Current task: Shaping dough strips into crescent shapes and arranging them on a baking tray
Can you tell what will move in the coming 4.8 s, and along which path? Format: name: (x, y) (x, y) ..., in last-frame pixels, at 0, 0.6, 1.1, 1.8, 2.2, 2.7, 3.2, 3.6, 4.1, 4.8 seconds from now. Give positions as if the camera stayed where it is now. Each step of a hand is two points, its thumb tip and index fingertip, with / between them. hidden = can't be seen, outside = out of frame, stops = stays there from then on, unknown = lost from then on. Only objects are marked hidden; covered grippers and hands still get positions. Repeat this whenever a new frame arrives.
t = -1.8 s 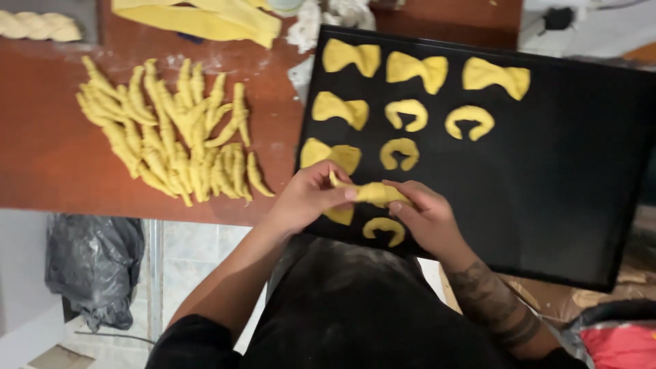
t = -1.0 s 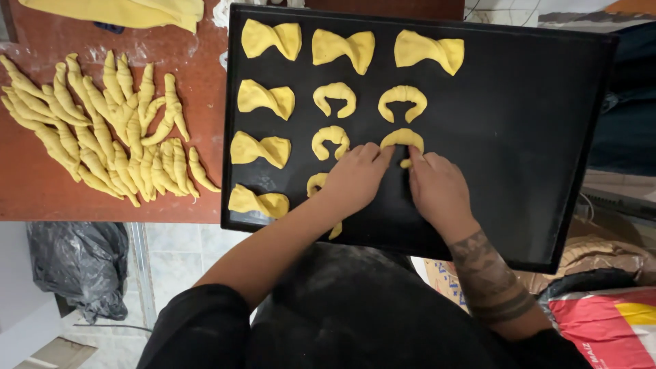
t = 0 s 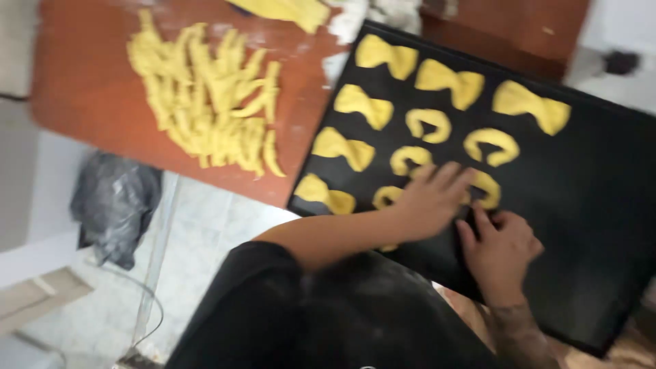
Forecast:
left hand: (458, 203)/(466, 184) (348, 167)/(349, 162) (362, 184)/(367, 181) (469, 195)/(467, 190) (473, 205)/(475, 195) (467, 212)/(475, 196) (466, 162)/(476, 155) (479, 154)/(479, 153) (469, 146)/(474, 142) (349, 135)/(353, 132)
right hand: (463, 224)/(476, 203) (441, 221)/(455, 225) (463, 204)/(472, 201) (477, 207)/(482, 198) (472, 220)/(479, 196) (467, 222)/(477, 201) (520, 179)/(514, 166) (503, 174)/(496, 164) (525, 152)/(527, 141) (545, 213)/(544, 206)

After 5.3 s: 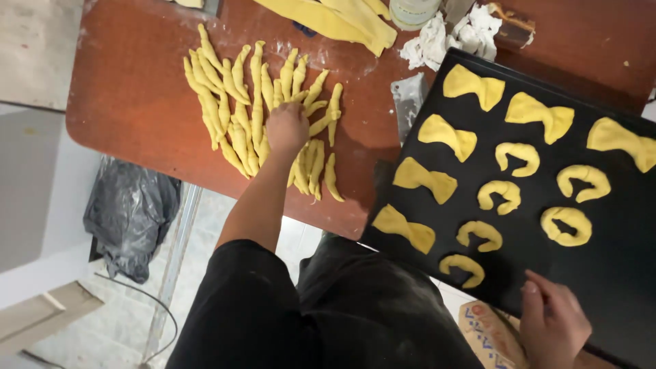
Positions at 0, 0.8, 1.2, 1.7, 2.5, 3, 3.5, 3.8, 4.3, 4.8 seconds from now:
rolled yellow dough piece: (315, 89) (341, 101) (465, 289) (529, 299) (545, 253) (555, 258) (551, 257) (550, 256) (544, 257) (544, 257)
left hand: (296, 111)/(302, 113) (357, 125)/(348, 107) (474, 294)/(458, 277) (514, 289)/(509, 295) (546, 264)/(539, 267) (557, 271)/(543, 273) (540, 282)/(557, 268) (535, 282)/(549, 269) (445, 235)/(452, 229) (311, 129)/(313, 114)
right hand: (536, 281)/(529, 273) (478, 298)/(473, 294) (495, 304)/(485, 290) (554, 329)/(547, 326) (544, 277)/(545, 270) (535, 291)/(539, 274) (525, 289)/(529, 269) (520, 289)/(528, 268) (561, 292)/(560, 286) (490, 314)/(489, 304)

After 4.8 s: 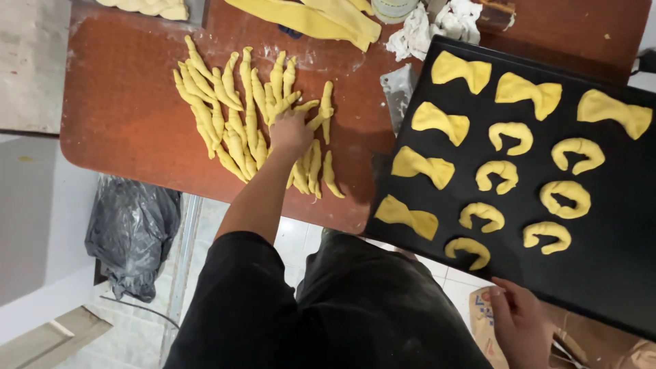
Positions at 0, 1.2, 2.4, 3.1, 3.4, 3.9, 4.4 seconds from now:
rolled yellow dough piece: (315, 122) (522, 299) (545, 267) (548, 270) (551, 271) (555, 274) (560, 279)
left hand: (305, 126)/(305, 112) (481, 286)/(496, 279) (538, 271)/(517, 276) (531, 288)/(531, 279) (544, 287)/(532, 283) (545, 302)/(537, 287) (458, 250)/(460, 242)
right hand: (499, 291)/(497, 282) (552, 320)/(544, 318) (538, 287)/(540, 281) (533, 305)/(537, 289) (533, 301)/(534, 290) (542, 300)/(545, 291) outside

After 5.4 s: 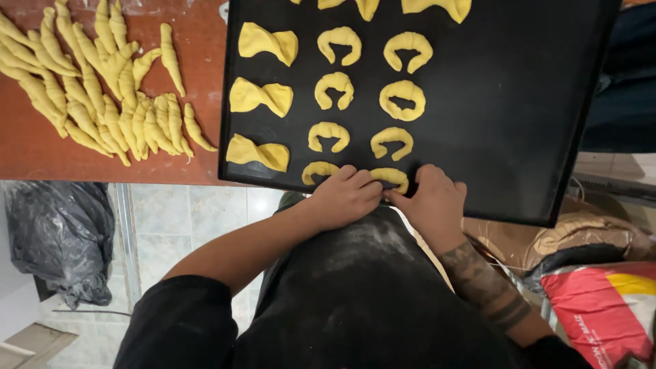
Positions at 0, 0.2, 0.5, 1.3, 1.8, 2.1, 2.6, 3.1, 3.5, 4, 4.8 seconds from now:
rolled yellow dough piece: (390, 176) (389, 176) (388, 176) (378, 173) (330, 156) (288, 142) stops
left hand: (380, 194)/(375, 195) (380, 195)/(375, 196) (380, 196)/(374, 196) (377, 195)/(373, 195) (325, 183)/(316, 152) (317, 179)/(310, 152) (313, 156)/(310, 146) (311, 124)/(309, 105) (322, 120)/(317, 103) (309, 74)/(314, 67) (230, 104)/(234, 88)
right hand: (389, 197)/(420, 184) (386, 194)/(419, 184) (393, 219)/(393, 201) (392, 210)/(394, 196) (320, 184)/(333, 156) (312, 181)/(328, 150) (311, 181)/(329, 150) (327, 142)/(342, 106) (315, 140)/(335, 108) (331, 94)/(351, 65) (496, 88)/(504, 79)

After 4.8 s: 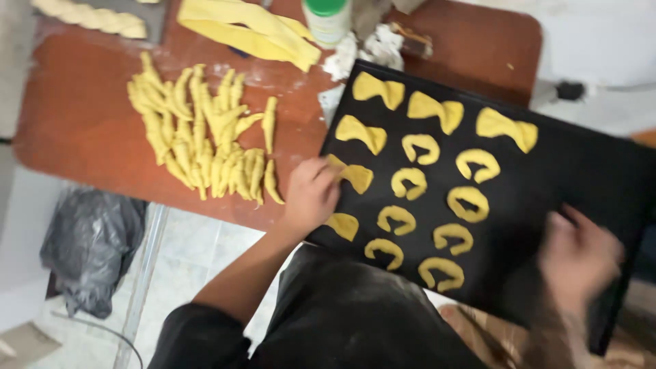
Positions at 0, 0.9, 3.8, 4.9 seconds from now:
left hand: (331, 179)/(340, 168) (244, 300)/(242, 298) outside/(160, 363) outside
right hand: (562, 215)/(569, 209) (385, 202)/(385, 190) outside outside

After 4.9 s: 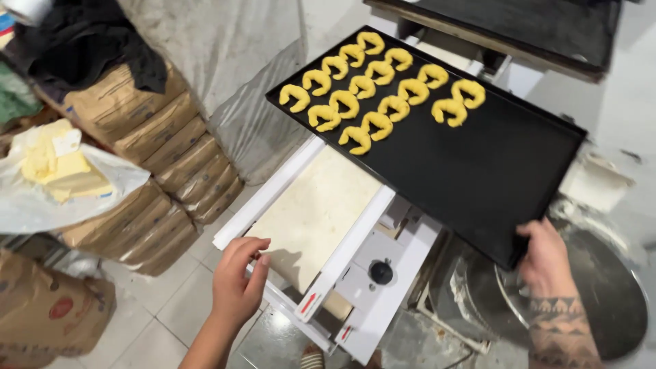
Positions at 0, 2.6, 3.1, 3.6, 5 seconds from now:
left hand: (264, 257)/(268, 244) outside outside outside unknown

